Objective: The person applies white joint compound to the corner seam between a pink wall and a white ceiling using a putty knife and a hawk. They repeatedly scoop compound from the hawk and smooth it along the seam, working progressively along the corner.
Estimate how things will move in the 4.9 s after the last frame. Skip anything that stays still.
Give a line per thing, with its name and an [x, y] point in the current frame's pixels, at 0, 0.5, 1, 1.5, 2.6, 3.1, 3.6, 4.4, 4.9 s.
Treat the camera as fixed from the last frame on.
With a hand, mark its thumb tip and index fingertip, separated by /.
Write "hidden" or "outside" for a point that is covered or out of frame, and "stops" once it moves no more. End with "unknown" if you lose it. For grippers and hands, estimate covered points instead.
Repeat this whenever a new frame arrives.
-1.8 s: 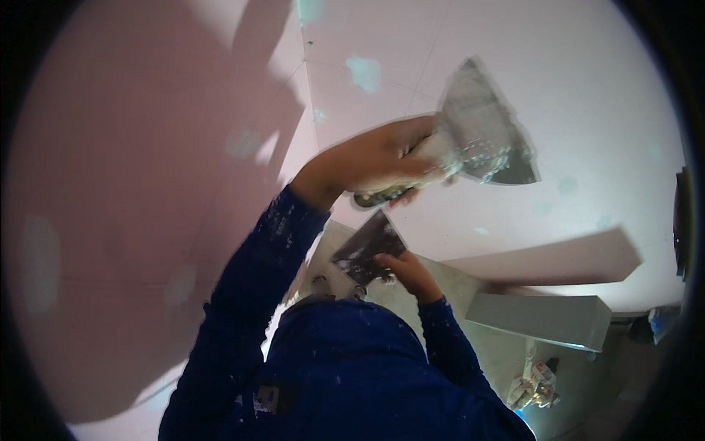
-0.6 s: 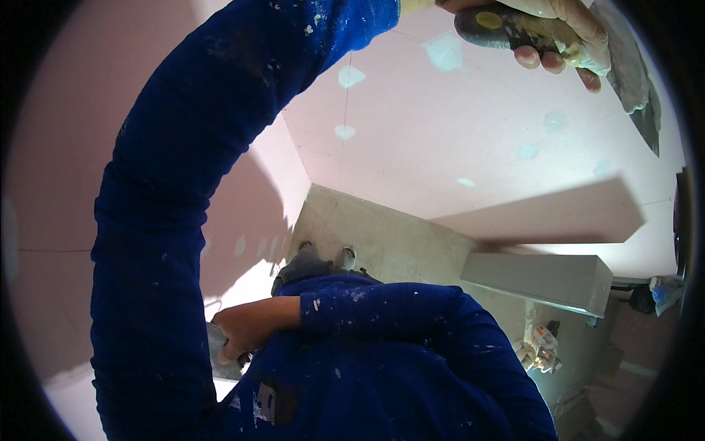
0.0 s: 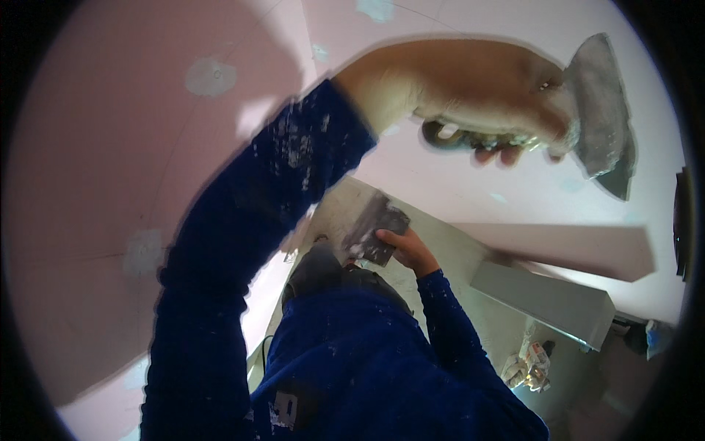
wide putty knife with handle: [567, 123] [403, 229] [363, 214] [331, 215] [338, 201] [318, 224] [281, 220] [290, 223] [302, 236]
dark rectangular scraper blade: [377, 229] [358, 172] [364, 148] [362, 172] [389, 187] [400, 205] [326, 234] [361, 211] [373, 260]
left hand: [560, 159]/[545, 144] [388, 262]/[386, 234] [352, 239]/[350, 227] [324, 238]/[323, 216] [329, 227]/[336, 200] [303, 251]/[313, 228] [267, 241]/[285, 229] [274, 243]/[292, 225] [275, 259]/[302, 233]
right hand: [376, 231]/[370, 218] [359, 171]/[356, 167] [362, 144]/[360, 138] [364, 168]/[362, 162] [397, 189]/[390, 178] [394, 219]/[391, 198] [337, 258]/[324, 232] [363, 232]/[364, 211] [360, 246]/[342, 240]

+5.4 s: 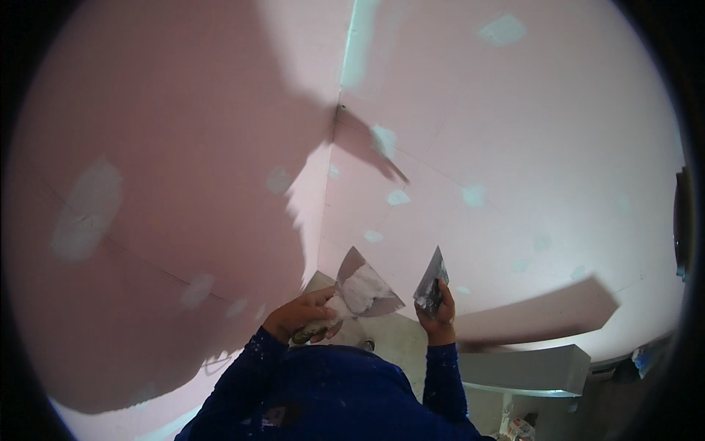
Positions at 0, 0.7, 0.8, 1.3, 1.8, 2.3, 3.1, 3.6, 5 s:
wide putty knife with handle: [352, 295] [333, 296] [333, 297] [306, 279] [301, 317] [302, 316] [306, 314] stops
dark rectangular scraper blade: [432, 281] [408, 270] [397, 271] [411, 255] [348, 152] [354, 102] [357, 132] [383, 151] [377, 134]
left hand: [339, 313]/[357, 296] [315, 307]/[336, 302] [316, 310]/[336, 306] [296, 297]/[314, 290] [294, 335]/[306, 322] stops
right hand: [438, 281]/[428, 271] [420, 303]/[383, 296] [415, 307]/[377, 303] [421, 267]/[405, 247] [369, 154]/[359, 152] [365, 120]/[356, 104] [365, 145]/[356, 132] [403, 173]/[395, 162] [382, 133]/[385, 122]

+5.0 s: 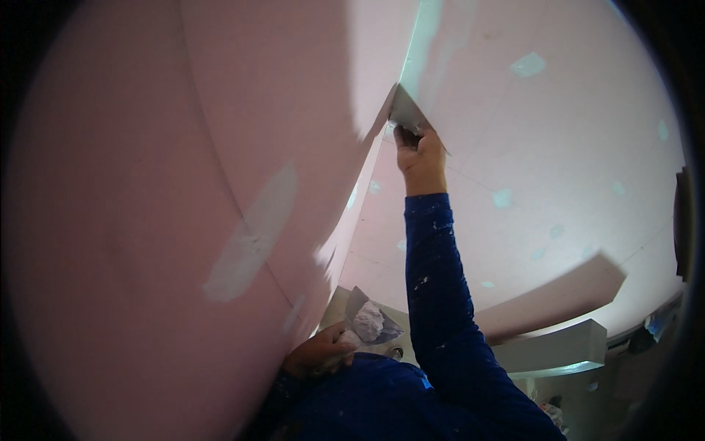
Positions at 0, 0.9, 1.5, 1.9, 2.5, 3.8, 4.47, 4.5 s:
wide putty knife with handle: [361, 325] [360, 327] [363, 326] [361, 326] [380, 324] [365, 342] stops
dark rectangular scraper blade: [414, 128] [417, 114] [413, 139] [436, 82] [471, 270] [385, 142] [406, 149] [404, 146]
left hand: [354, 346]/[360, 337] [357, 346]/[361, 340] [356, 348]/[362, 334] [355, 349]/[359, 339] [364, 351]/[375, 331] [371, 367]/[362, 341] [369, 365]/[367, 343] [369, 365]/[368, 343]
right hand: [421, 126]/[419, 117] [433, 105]/[422, 98] [425, 137]/[417, 129] [442, 81]/[433, 73] [467, 287]/[461, 270] [385, 165]/[386, 137] [405, 165]/[403, 156] [404, 164]/[403, 153]

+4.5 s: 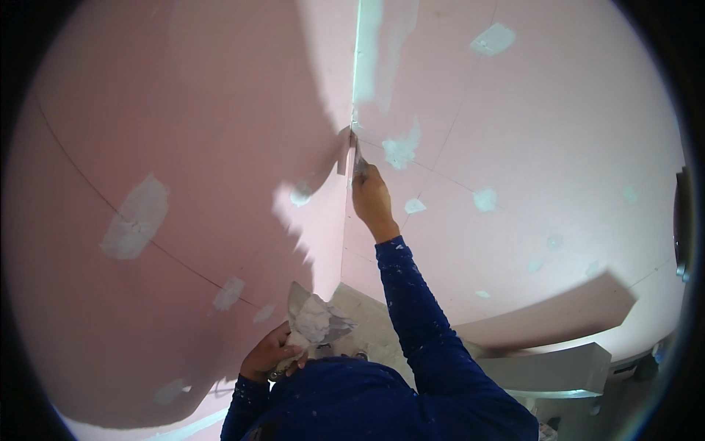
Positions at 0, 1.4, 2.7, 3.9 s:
wide putty knife with handle: [306, 327] [309, 328] [326, 305] [331, 288]
dark rectangular scraper blade: [359, 159] [343, 153] [427, 270] [412, 280]
left hand: [300, 347]/[310, 330] [302, 346]/[311, 328] [299, 323]/[327, 314] [319, 300]/[333, 295]
right hand: [357, 176]/[360, 165] [336, 165]/[345, 154] [442, 308]/[398, 311] [419, 306]/[396, 293]

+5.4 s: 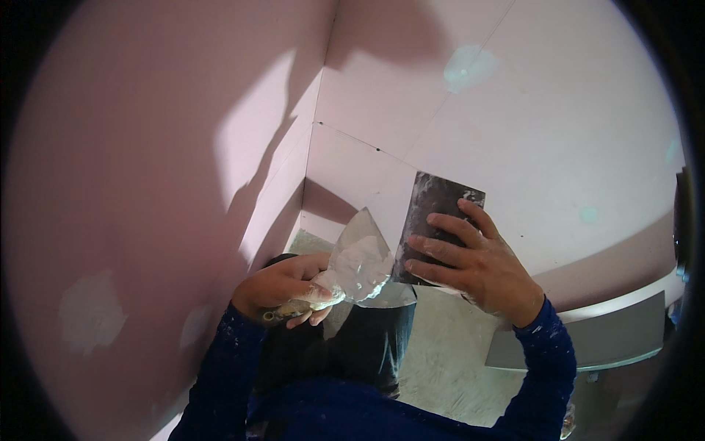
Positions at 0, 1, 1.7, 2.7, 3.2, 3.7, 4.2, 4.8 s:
wide putty knife with handle: [348, 272] [319, 268] [343, 253] [347, 252] [345, 252] [345, 257] hidden hidden
dark rectangular scraper blade: [438, 229] [432, 219] hidden hidden hidden hidden outside hidden
left hand: [332, 293]/[350, 285] [317, 280]/[327, 278] [330, 271]/[339, 265] [321, 277]/[329, 265] [320, 277]/[328, 266] stops
right hand: [449, 274]/[413, 268] [459, 218]/[439, 194] unknown

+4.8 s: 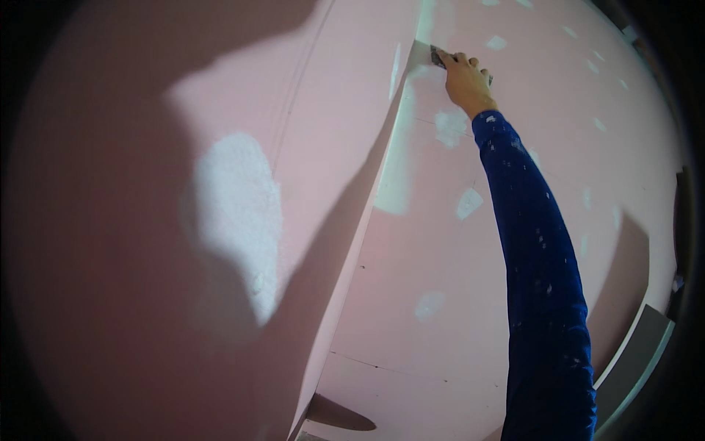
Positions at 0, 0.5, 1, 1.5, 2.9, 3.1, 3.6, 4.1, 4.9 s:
wide putty knife with handle: hidden hidden outside outside [401, 422] [403, 423] [369, 424] outside outside
dark rectangular scraper blade: [452, 63] [443, 80] [425, 168] [419, 176] [481, 386] [474, 402] [508, 368] [436, 92] [425, 143]
left hand: outside outside outside outside [404, 425]/[416, 434] [405, 427]/[416, 438] [356, 427]/[372, 434] outside outside
right hand: [454, 75]/[439, 54] [440, 82]/[433, 73] [417, 174]/[413, 165] [404, 192]/[404, 160] [520, 406]/[468, 401] [512, 417]/[458, 418] [524, 365]/[501, 367] [461, 102]/[444, 97] [419, 156]/[413, 127]

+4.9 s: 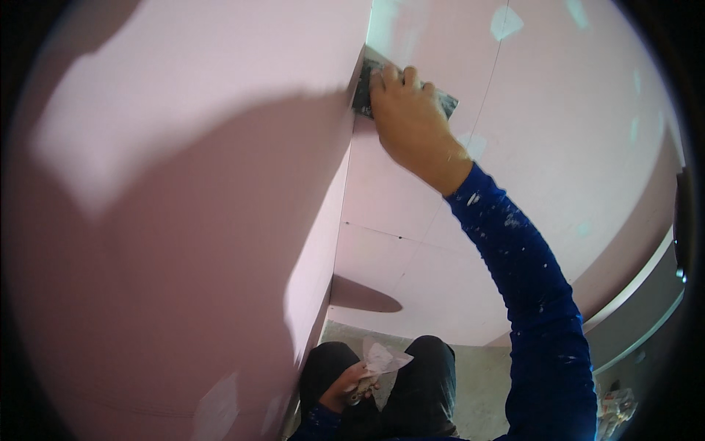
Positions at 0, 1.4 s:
dark rectangular scraper blade: [401, 97] outside
right hand: [394, 113]/[386, 77] [416, 11]/outside

